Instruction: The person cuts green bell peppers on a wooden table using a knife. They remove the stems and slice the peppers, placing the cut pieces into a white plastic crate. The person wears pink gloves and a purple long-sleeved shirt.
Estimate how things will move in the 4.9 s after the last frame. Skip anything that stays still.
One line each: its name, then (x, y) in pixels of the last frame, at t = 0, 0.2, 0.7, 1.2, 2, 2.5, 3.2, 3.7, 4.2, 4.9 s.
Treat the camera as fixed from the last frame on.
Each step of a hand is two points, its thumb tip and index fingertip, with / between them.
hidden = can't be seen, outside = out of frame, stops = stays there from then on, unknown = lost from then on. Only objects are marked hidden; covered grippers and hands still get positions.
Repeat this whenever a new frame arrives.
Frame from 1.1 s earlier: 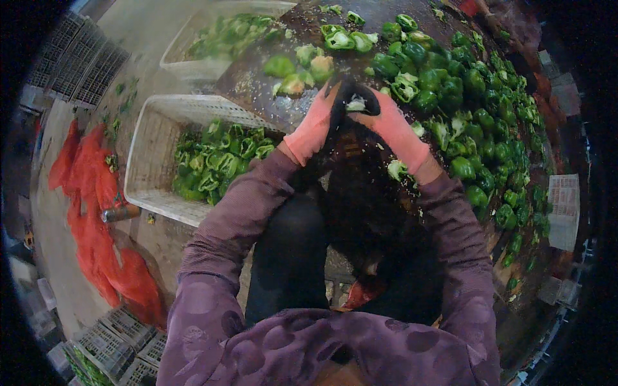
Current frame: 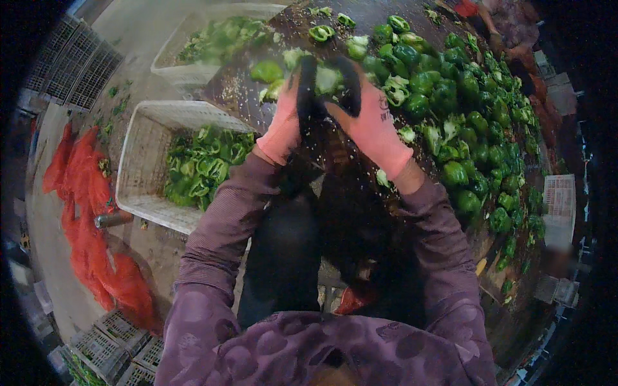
cut green pepper half: (327, 79) (326, 107) (329, 142) (269, 118) hidden hidden hidden hidden hidden hidden
pale green pepper chunk: (356, 46) (356, 46) (356, 46) (356, 46) (324, 97) (319, 134) (290, 127) hidden hidden hidden
hollow green pepper half: (322, 33) (322, 33) (322, 33) (322, 33) (322, 33) (322, 33) (322, 33) (317, 35) (332, 118) hidden
split green pepper with white ribs: (396, 91) (396, 91) (396, 91) (396, 91) (396, 91) (396, 91) (396, 91) (396, 91) (396, 91) (370, 120)
left hand: (315, 78)/(314, 67) (319, 108)/(313, 76) (330, 143)/(330, 113) (265, 137)/(253, 110) (322, 113)/(325, 84) (327, 144)/(326, 104) (283, 124)/(270, 98) (257, 103)/(258, 88) (323, 135)/(323, 106) (295, 124)/(294, 103)
right hand: (329, 102)/(337, 65) (332, 123)/(331, 88) (336, 159)/(332, 128) (337, 112)/(346, 89) (325, 113)/(326, 82) (328, 143)/(323, 108) (343, 92)/(352, 68) (318, 51)/(320, 30) (329, 120)/(330, 103) (393, 110)/(394, 90)

